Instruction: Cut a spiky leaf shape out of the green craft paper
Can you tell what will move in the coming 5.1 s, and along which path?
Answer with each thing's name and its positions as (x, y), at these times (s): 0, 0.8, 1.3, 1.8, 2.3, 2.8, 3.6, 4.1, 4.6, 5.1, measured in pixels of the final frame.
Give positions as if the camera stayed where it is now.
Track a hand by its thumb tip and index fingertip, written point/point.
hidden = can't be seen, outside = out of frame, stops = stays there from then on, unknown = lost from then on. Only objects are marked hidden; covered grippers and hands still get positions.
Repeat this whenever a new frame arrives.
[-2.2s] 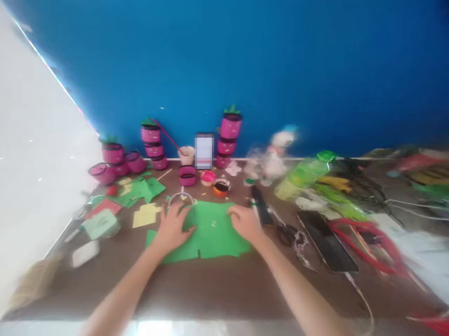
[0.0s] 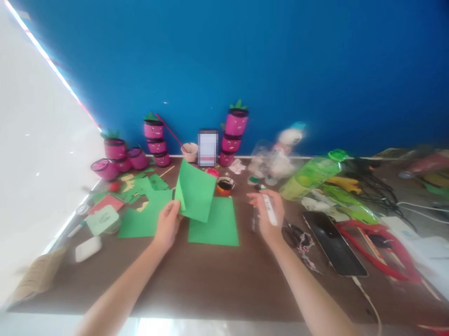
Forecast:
notched green paper sheet: (146, 217) (154, 197) (214, 222) (219, 219) (216, 220) (218, 222) (218, 222) (216, 219) (215, 219) (213, 218)
green paper sheet: (195, 192) (207, 228) hidden hidden hidden hidden hidden hidden hidden hidden
white pen: (269, 209) (227, 232) (243, 228) (237, 221) (243, 224) (240, 220) (243, 223) (236, 220) (240, 226) (243, 224)
left hand: (177, 202)/(184, 203) (167, 210)/(171, 197) (197, 244)/(204, 236) (197, 247)/(207, 235) (205, 254)/(213, 234) (198, 250)/(209, 240) (198, 248)/(208, 240) (204, 243)/(205, 222) (202, 240)/(202, 223) (205, 244)/(208, 235)
right hand: (258, 196)/(260, 194) (220, 233)/(216, 224) (229, 216)/(225, 220) (228, 216)/(227, 214) (225, 213)/(219, 209) (217, 217)/(224, 225) (223, 213)/(225, 224) (222, 213)/(225, 204) (225, 218)/(224, 211) (224, 214)/(223, 215)

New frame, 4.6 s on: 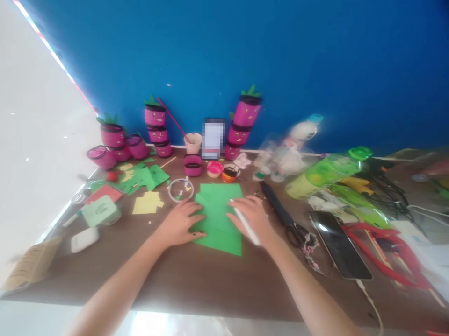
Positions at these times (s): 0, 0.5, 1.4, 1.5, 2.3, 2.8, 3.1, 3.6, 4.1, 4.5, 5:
white pen: (245, 224) (248, 222) (243, 219) (243, 219) (239, 220) (236, 219) (235, 219) (240, 219) (244, 218) (242, 213) (242, 213)
left hand: (203, 235)/(205, 219) (207, 240)/(210, 230) stops
right hand: (229, 214)/(228, 207) (229, 211)/(227, 211) (224, 217)/(236, 227) (223, 217)/(236, 227) (220, 215)/(231, 226) (215, 212)/(223, 223) (215, 212)/(223, 222) (222, 210)/(232, 222) (226, 210)/(235, 221) (226, 204)/(234, 215) (228, 203)/(233, 213)

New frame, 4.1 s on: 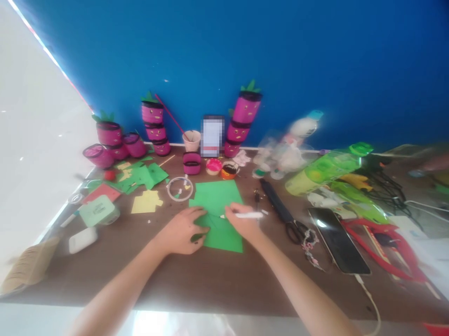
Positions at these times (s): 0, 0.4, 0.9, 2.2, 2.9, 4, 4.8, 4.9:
white pen: (244, 216) (242, 211) (242, 212) (256, 211) (257, 211) (256, 212) (252, 212) (251, 212)
right hand: (226, 208)/(235, 219) (225, 201)/(233, 213) (227, 201)/(233, 211) (242, 201)/(248, 212) (242, 205)/(248, 214) (241, 208)/(247, 217) (237, 214)/(247, 219) (237, 216)/(246, 221)

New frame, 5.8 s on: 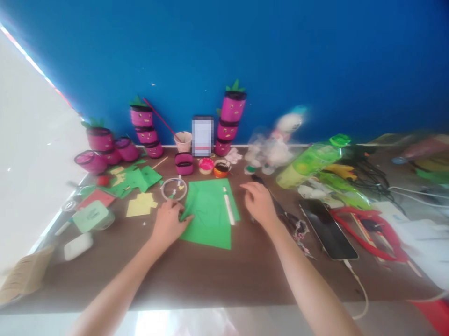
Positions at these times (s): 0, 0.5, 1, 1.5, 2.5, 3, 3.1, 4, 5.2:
notched green paper sheet: (206, 208) (187, 181) (188, 182) (188, 180) (193, 183) (191, 181) (186, 179) (194, 182) (193, 182)
black-handled scissors: (288, 220) (288, 220) (288, 220) (291, 218) (298, 213) (263, 210) (240, 216) (222, 209) (220, 208)
long black case: (261, 184) (261, 184) (261, 184) (264, 186) (256, 193) stops
pink and white braided bracelet: (302, 234) (302, 234) (302, 234) (302, 236) (303, 240) (290, 223) (287, 220) stops
left hand: (190, 214)/(183, 214) (173, 198)/(168, 188) (176, 202)/(179, 193) (177, 202)/(175, 193) (180, 204)/(179, 195) (177, 202)/(173, 195) (173, 201)/(167, 194) (179, 203)/(173, 195) (179, 204)/(174, 196)
right hand: (250, 192)/(240, 187) (244, 190)/(241, 189) (227, 203)/(219, 201) (264, 192)/(267, 192) (296, 216)/(298, 207) (260, 211)/(258, 201) (239, 216)/(233, 213) (222, 213)/(215, 216) (223, 213)/(215, 216)

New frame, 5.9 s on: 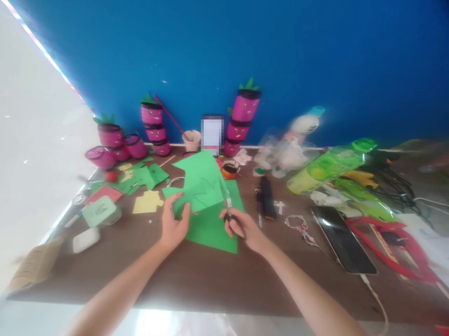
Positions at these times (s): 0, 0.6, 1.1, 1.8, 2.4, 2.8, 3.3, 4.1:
notched green paper sheet: (201, 182) (201, 182) (201, 182) (201, 183) (207, 188) stops
left hand: (186, 204)/(179, 195) (187, 204)/(180, 195) (186, 204)/(180, 195) (185, 205)/(179, 196) (190, 209)/(186, 200) (193, 212)/(189, 202) stops
right hand: (231, 220)/(223, 220) (229, 221)/(222, 218) (228, 221)/(223, 219) (226, 221)/(222, 219) (231, 221)/(223, 219) (233, 222)/(225, 228) stops

